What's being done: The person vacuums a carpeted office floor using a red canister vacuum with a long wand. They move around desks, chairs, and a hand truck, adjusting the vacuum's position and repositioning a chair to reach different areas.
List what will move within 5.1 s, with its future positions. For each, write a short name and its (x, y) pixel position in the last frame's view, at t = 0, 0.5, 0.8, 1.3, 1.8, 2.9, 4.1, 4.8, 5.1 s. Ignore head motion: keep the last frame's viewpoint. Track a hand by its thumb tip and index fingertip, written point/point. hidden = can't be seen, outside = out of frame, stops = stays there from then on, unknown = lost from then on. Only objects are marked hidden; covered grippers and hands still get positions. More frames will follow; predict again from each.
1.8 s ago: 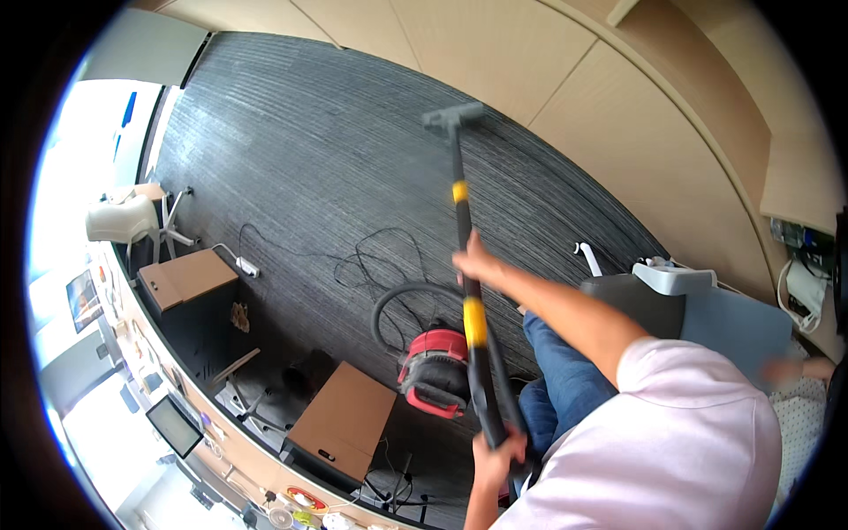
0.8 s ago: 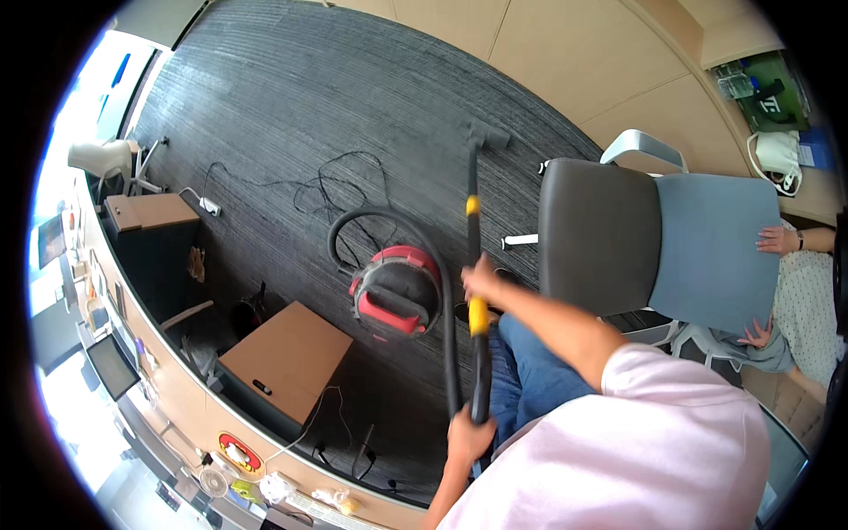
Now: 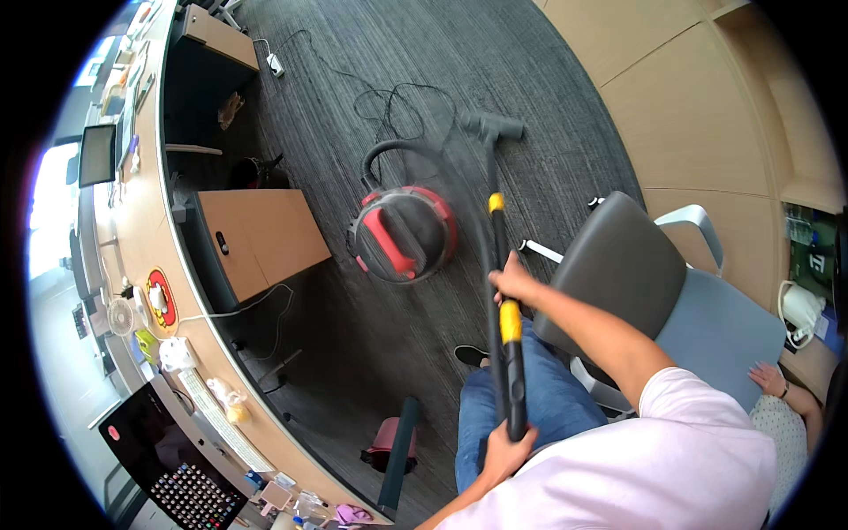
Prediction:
black and yellow vacuum wand with hose: (504, 262) (512, 272) (548, 222) (545, 233) (565, 315) (549, 448) (546, 434) (451, 459) (482, 479)
red vacuum canister: (401, 235) (401, 235) (401, 231) (411, 258) (424, 385) (467, 469) (462, 452) (470, 463) (470, 463)
left hand: (535, 431)/(531, 432) (487, 441)/(485, 418) (404, 270)/(393, 269) (398, 275)/(399, 279) (430, 417)/(423, 409) (469, 489)/(468, 489) (474, 467)/(468, 466) (529, 487)/(532, 483) (539, 517)/(534, 512)
right hand: (494, 275)/(512, 254) (504, 286)/(513, 284) (548, 238)/(554, 236) (556, 258)/(556, 252) (571, 344)/(575, 319) (559, 462)/(563, 448) (558, 450)/(568, 434) (455, 434)/(453, 428) (485, 480)/(490, 469)

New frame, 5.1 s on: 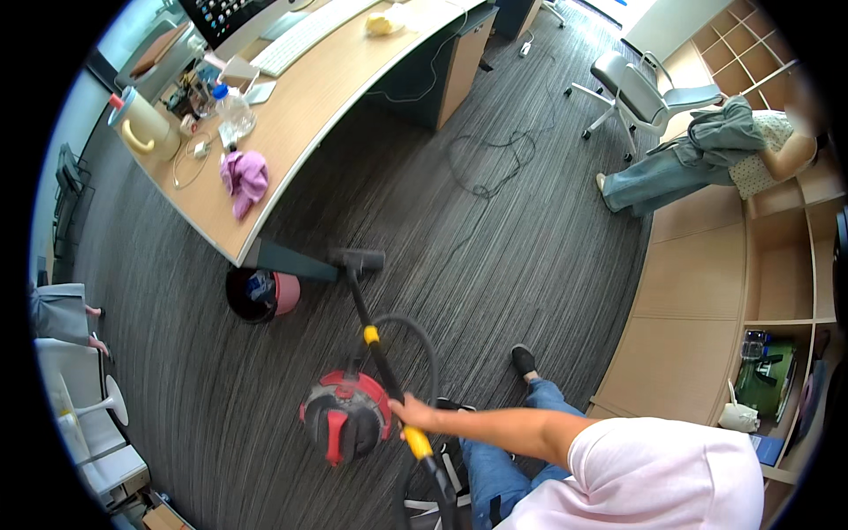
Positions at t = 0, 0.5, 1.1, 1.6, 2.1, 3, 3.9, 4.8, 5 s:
black and yellow vacuum wand with hose: (391, 384) (540, 159) (523, 185) (574, 135) (541, 226) (486, 316) (559, 238) (602, 323) (473, 415)
left hand: outside (572, 294)/(553, 285) (602, 292)/(585, 295) (625, 239)/(607, 233) (632, 368)/(605, 380) outside/(435, 528) (596, 376)/(578, 374) (568, 439)/(555, 421) outside
right hand: (388, 403)/(400, 403) (535, 177)/(538, 185) (522, 204)/(526, 206) (573, 151)/(574, 154) (544, 232)/(546, 241) (470, 332)/(478, 342) (536, 252)/(540, 254) (575, 326)/(573, 333) (438, 423)/(461, 416)

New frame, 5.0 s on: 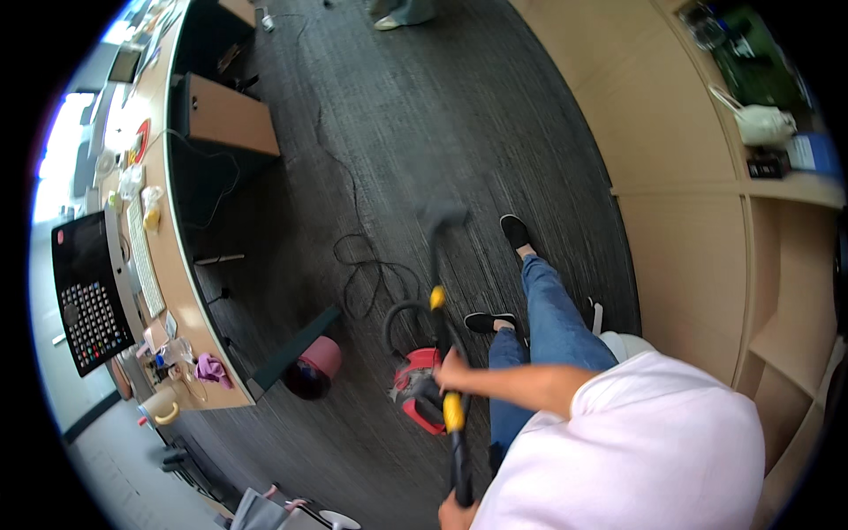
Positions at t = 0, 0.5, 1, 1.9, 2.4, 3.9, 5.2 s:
black and yellow vacuum wand with hose: (444, 351) (571, 266) (475, 374) (526, 359) (414, 436) (426, 393) (433, 497)
gray office chair with white arms: (623, 347) (623, 347) (623, 347) (623, 347) (623, 347) (623, 347) (636, 411)
left hand: (480, 495)/(464, 488) (522, 408)/(512, 388) outside/(426, 528) (445, 496)/(442, 476) outside (465, 503)/(464, 503) outside
right hand: (438, 368)/(455, 344) (550, 267)/(553, 273) (452, 388)/(465, 380) (504, 362)/(503, 366) (395, 440)/(406, 437) (424, 394)/(437, 374) (583, 399)/(607, 393)

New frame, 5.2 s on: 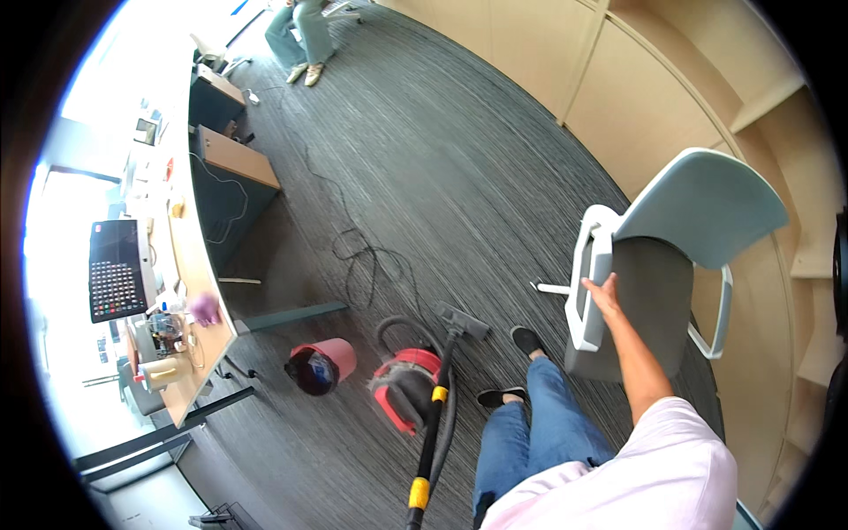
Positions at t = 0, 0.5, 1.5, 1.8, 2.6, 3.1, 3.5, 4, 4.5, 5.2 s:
black and yellow vacuum wand with hose: (429, 440) (436, 440) (452, 423) (523, 366) (513, 463) (547, 465) (615, 443) (536, 508) (643, 492) (628, 519)
gray office chair with white arms: (649, 265) (599, 220) (461, 103) (446, 86) stops
left hand: outside outside outside (485, 505)/(469, 492) outside outside outside outside outside outside
right hand: (583, 282)/(613, 274) (529, 203)/(549, 202) (487, 178)/(488, 150) (526, 344)/(522, 353) (495, 459)/(517, 445) (530, 459)/(545, 452) (598, 448)/(605, 445) (517, 501)/(532, 492) (631, 482)/(627, 484) (613, 511)/(608, 514)

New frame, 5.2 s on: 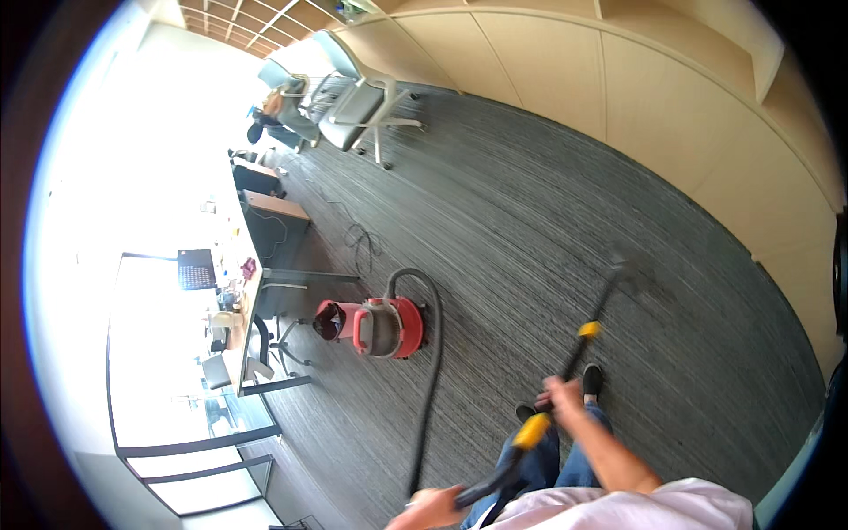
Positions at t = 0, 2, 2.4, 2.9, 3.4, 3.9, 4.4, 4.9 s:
black and yellow vacuum wand with hose: (563, 378) (659, 394) (432, 427) (601, 516) outside hidden hidden hidden
red vacuum canister: (388, 327) (388, 327) (388, 327) (388, 327) (349, 458) (478, 516) outside (509, 355)
left hand: (465, 510)/(462, 492) (544, 473)/(546, 457) (334, 506)/(332, 493) (411, 464)/(411, 456) (582, 518)/(579, 521) (692, 517)/(688, 515) (766, 489)/(759, 497) unknown
right hand: (553, 376)/(552, 383) (644, 390)/(645, 397) (419, 425)/(439, 425) (600, 506)/(594, 518) outside unknown

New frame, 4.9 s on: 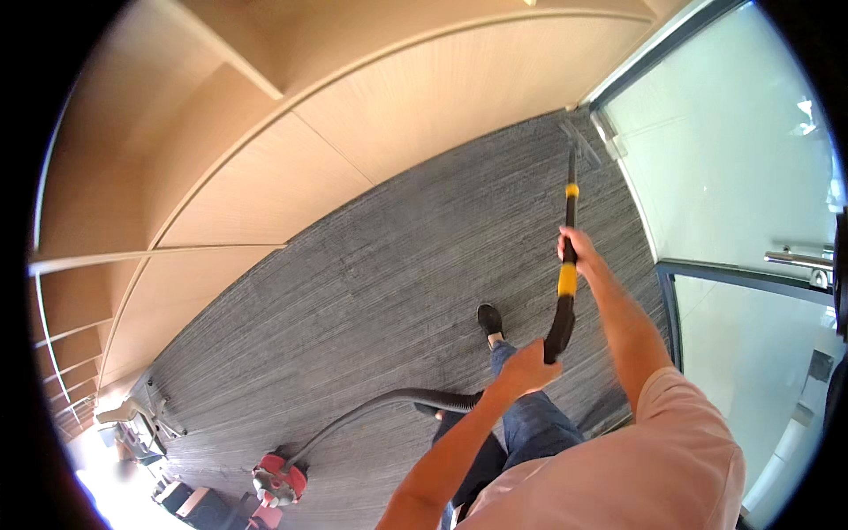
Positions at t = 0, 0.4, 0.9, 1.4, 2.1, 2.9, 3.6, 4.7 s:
black and yellow vacuum wand with hose: (570, 235) (391, 380) (574, 218) (390, 413) (366, 481) (503, 437) (570, 427) (556, 454)
left hand: (556, 363)/(539, 361) outside (547, 350)/(533, 340) outside outside outside (522, 518)/(510, 510) outside
right hand: (560, 229)/(564, 237) (376, 391)/(388, 383) (556, 224)/(562, 227) (376, 413)/(390, 408) (355, 490)/(376, 472) (490, 439)/(494, 438) (551, 409)/(557, 416) (544, 445)/(544, 447)

